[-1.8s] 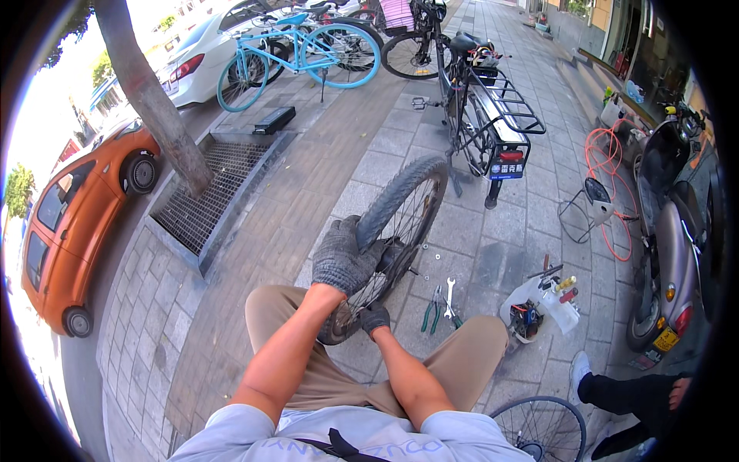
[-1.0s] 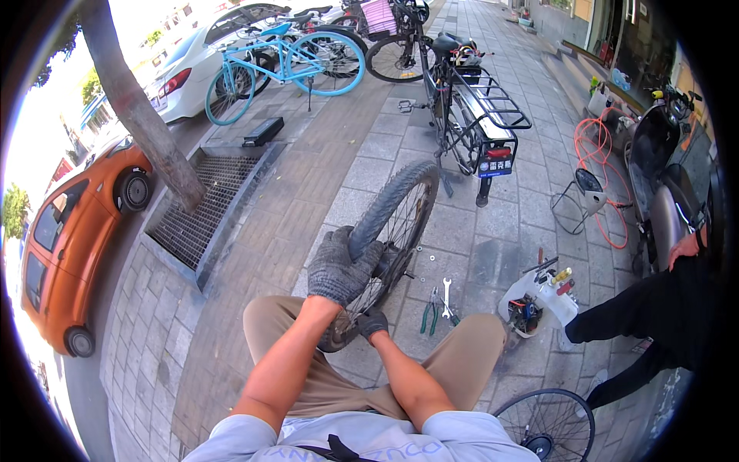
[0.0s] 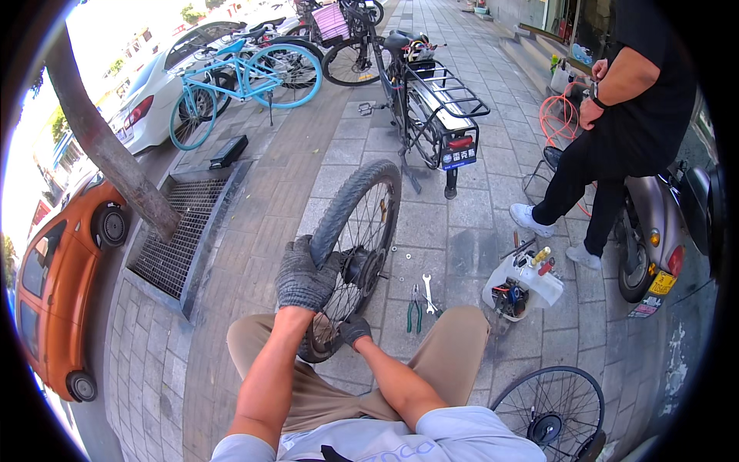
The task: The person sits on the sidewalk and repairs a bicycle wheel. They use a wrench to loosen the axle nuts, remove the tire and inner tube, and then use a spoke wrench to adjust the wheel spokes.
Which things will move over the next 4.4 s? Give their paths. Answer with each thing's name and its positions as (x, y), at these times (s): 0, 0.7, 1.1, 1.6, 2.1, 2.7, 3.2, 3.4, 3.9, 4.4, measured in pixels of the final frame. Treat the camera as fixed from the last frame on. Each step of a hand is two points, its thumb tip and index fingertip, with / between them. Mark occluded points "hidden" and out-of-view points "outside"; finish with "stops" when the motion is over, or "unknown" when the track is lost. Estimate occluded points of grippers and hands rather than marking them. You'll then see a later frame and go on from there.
left hand: (335, 256)/(309, 240) (329, 256)/(310, 244) (326, 257)/(309, 247) (329, 257)/(314, 248) (332, 260)/(316, 251) (335, 261)/(321, 252) stops

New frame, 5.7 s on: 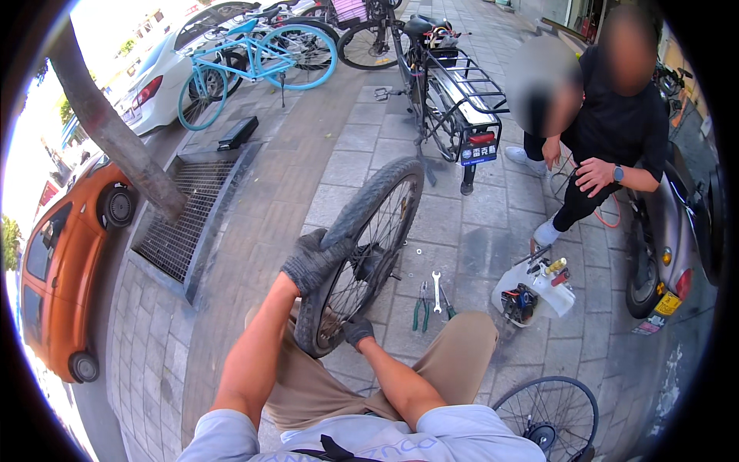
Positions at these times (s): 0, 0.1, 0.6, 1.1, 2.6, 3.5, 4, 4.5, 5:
left hand: (351, 246)/(341, 244) (353, 247)/(345, 243) (356, 245)/(354, 238) (357, 245)/(359, 249) (349, 241)/(360, 257) (349, 239)/(359, 257) (348, 238)/(359, 255) (352, 237)/(365, 254) (358, 237)/(351, 237)

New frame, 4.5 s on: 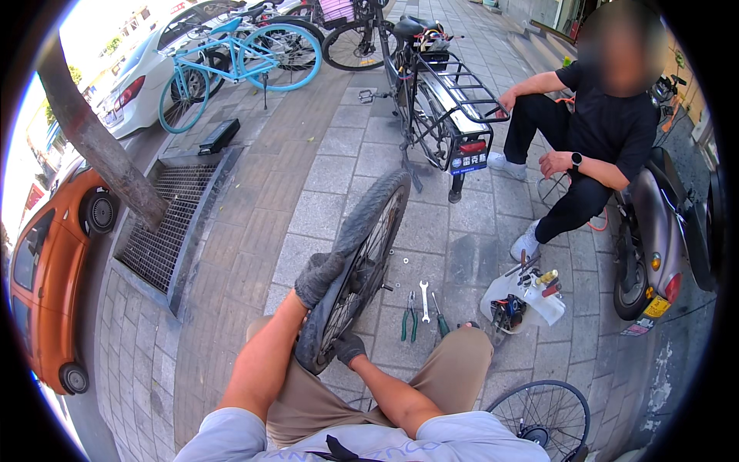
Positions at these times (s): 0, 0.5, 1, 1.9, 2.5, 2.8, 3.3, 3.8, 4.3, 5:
left hand: (341, 258)/(353, 274) (347, 258)/(339, 255) (340, 250)/(320, 250) (339, 246)/(338, 249) (340, 247)/(340, 252) (340, 246)/(340, 253) (341, 246)/(342, 252) (341, 247)/(340, 249) (341, 246)/(340, 251) (349, 251)/(324, 244)

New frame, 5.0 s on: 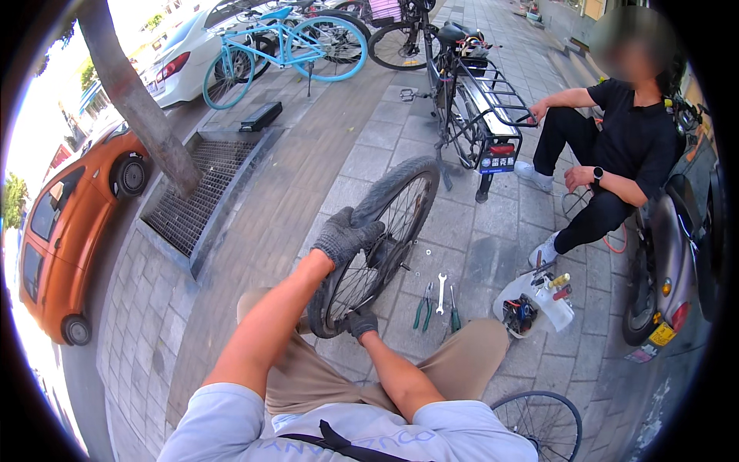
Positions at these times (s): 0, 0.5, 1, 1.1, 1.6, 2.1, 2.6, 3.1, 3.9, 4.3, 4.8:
spoked wheel with hub motor and red rim tape: (376, 249) (379, 269) (380, 271) (385, 273) (380, 269) (348, 265) (333, 253) (333, 269) (323, 273) (322, 266) (306, 272)
black knobby bicycle tire: (373, 246) (377, 265) (381, 262) (387, 264) (382, 262) (347, 257) (333, 245) (332, 265) (324, 267) (323, 259) (308, 265)
thin metal rod tool: hidden (420, 331) (435, 339) (439, 341) (462, 352) hidden hidden hidden hidden hidden hidden
left hand: (380, 223)/(358, 217) (386, 231)/(370, 218) (349, 226)/(337, 207) (359, 229)/(346, 209) (363, 242)/(347, 227) (336, 241)/(325, 232) (308, 228)/(297, 214) (326, 247)/(318, 220) (302, 248)/(294, 221) (293, 241)/(284, 227) (280, 242)/(273, 226)
right hand: (352, 312)/(351, 311) (409, 336)/(413, 339) (440, 328)/(443, 331) (460, 325)/(464, 327) (438, 271)/(466, 240) (363, 236)/(382, 216) (410, 222)/(429, 199) (343, 238)/(370, 212) (340, 238)/(360, 208) (384, 238)/(393, 202) (374, 250)/(391, 219)

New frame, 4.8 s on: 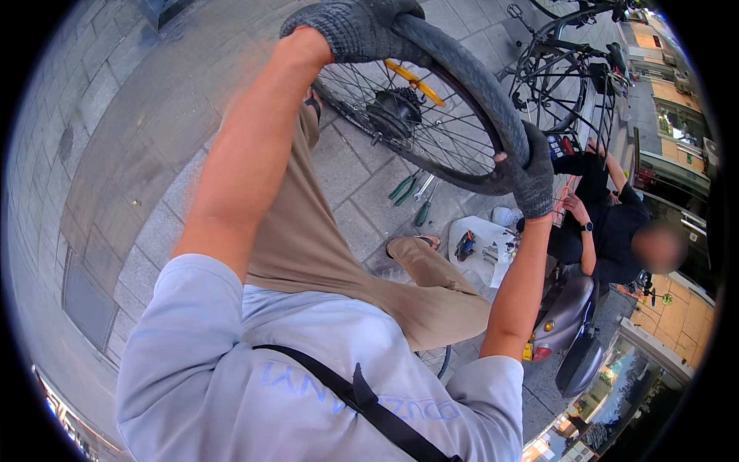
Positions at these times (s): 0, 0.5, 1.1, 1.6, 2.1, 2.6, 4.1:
spoked wheel with hub motor and red rim tape: (406, 104) (436, 124) (411, 115) (417, 124) (434, 138) (409, 173) (422, 145)
black knobby bicycle tire: (412, 97) (450, 115) (420, 115) (418, 117) (409, 118) (386, 117) (461, 139)
left hand: (430, 56)/(417, 24) (425, 52)/(425, 4) (427, 81)/(426, 54) (437, 86)/(453, 67) (436, 87)/(452, 68) (431, 107)/(422, 83) (486, 94)/(515, 97)
right hand: (497, 149)/(518, 132) (544, 150)/(557, 147) (500, 139)/(519, 125) (502, 151)/(519, 136) (509, 152)/(523, 136) (460, 128)/(469, 134) (556, 159)/(555, 161)

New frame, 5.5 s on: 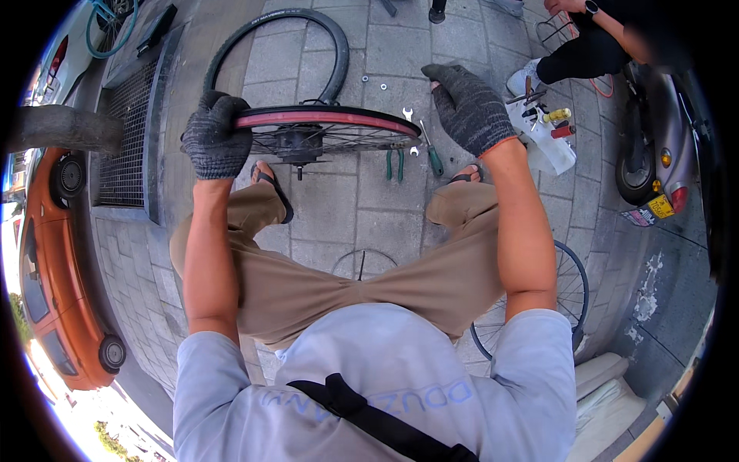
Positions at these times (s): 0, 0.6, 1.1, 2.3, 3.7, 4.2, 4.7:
spoked wheel with hub motor and red rim tape: (306, 131) (305, 135) (307, 136) (313, 141) (321, 119) (315, 127) (324, 121)
thin metal rod tool: hidden hidden hidden (465, 183) hidden (526, 144) (449, 175)
left hand: (238, 119)/(242, 105) (224, 124)/(229, 105) (225, 123)/(229, 107) (237, 108)/(239, 98) (258, 92)/(255, 75) (284, 99)/(270, 100) (307, 76)/(303, 69)
right hand: (441, 85)/(432, 68) (558, 83)/(562, 74) (612, 121)/(603, 122) (477, 177)/(483, 180) unknown

